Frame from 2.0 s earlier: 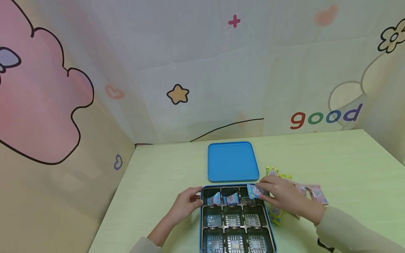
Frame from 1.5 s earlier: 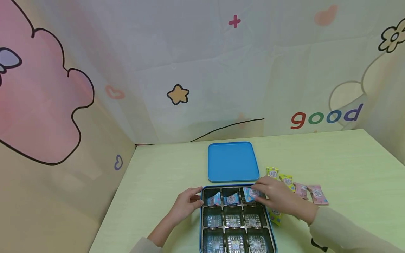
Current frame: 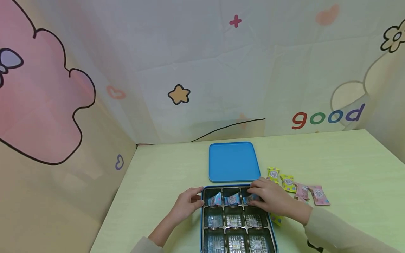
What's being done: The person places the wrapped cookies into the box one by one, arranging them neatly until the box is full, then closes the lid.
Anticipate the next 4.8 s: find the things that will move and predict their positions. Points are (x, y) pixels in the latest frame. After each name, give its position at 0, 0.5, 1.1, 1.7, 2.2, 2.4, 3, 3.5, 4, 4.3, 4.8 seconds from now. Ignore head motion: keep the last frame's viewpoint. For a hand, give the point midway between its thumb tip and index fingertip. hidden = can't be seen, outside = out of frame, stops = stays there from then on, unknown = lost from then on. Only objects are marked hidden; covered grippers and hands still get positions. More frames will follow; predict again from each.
yellow wrapped cookie: (277, 219) (277, 219) (277, 219) (277, 219) (275, 215) (276, 214) (275, 212) (276, 211) (276, 205) (277, 202) (275, 200)
right hand: (247, 192) (251, 193) (261, 191) (267, 197) (271, 205) (273, 205) (273, 206) (275, 204) (276, 200) (276, 197) (274, 196)

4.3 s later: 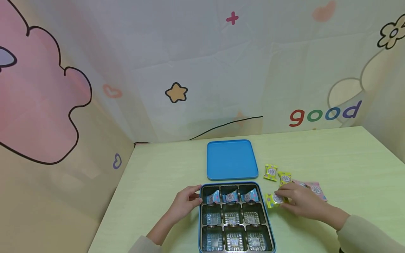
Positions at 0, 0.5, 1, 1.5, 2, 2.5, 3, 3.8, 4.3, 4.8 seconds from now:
yellow wrapped cookie: (275, 200) (273, 198) (269, 198) (263, 203) (258, 207) (254, 210) (254, 213) stops
right hand: (274, 195) (272, 193) (268, 194) (262, 198) (258, 202) (255, 205) (252, 206) (254, 201) (257, 196) (263, 189)

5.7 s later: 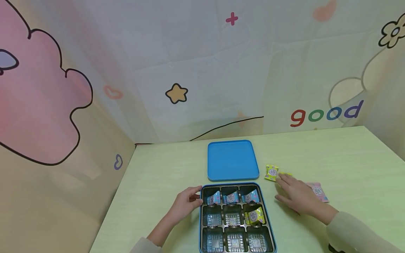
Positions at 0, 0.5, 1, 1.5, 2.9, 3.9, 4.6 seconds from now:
yellow wrapped cookie: (287, 175) (284, 180) (284, 180) (284, 179) (281, 179) (276, 178) (272, 179)
right hand: (273, 183) (277, 179) (279, 178) (280, 180) (282, 177) (277, 175) (272, 177)

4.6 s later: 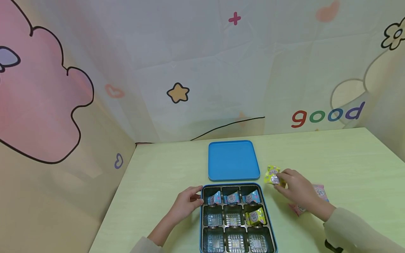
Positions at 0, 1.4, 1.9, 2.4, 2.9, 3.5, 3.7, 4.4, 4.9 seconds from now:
yellow wrapped cookie: (273, 179) (260, 185) (254, 191) (250, 195) (246, 201) (240, 204) (239, 206) (237, 210) (235, 212)
right hand: (273, 178) (260, 185) (254, 189) (251, 193) (247, 198) (242, 201) (241, 202) (238, 206) (237, 209)

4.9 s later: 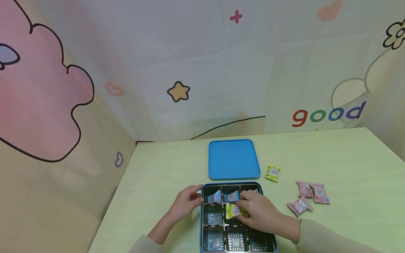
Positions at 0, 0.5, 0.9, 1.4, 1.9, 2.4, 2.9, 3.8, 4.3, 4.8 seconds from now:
right hand: (237, 208) (236, 209) (234, 209) (235, 209) (237, 204) (241, 195) (244, 189) (253, 173) (260, 169) unknown

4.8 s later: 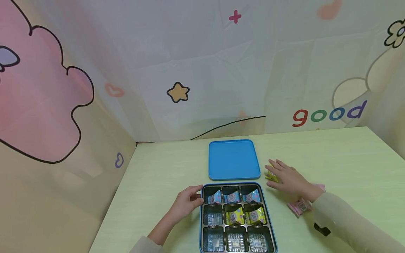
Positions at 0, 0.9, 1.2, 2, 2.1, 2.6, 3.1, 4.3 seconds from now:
yellow wrapped cookie: (273, 176) (272, 176) (273, 176) (274, 175) (273, 175) (272, 174) (270, 174) (257, 178)

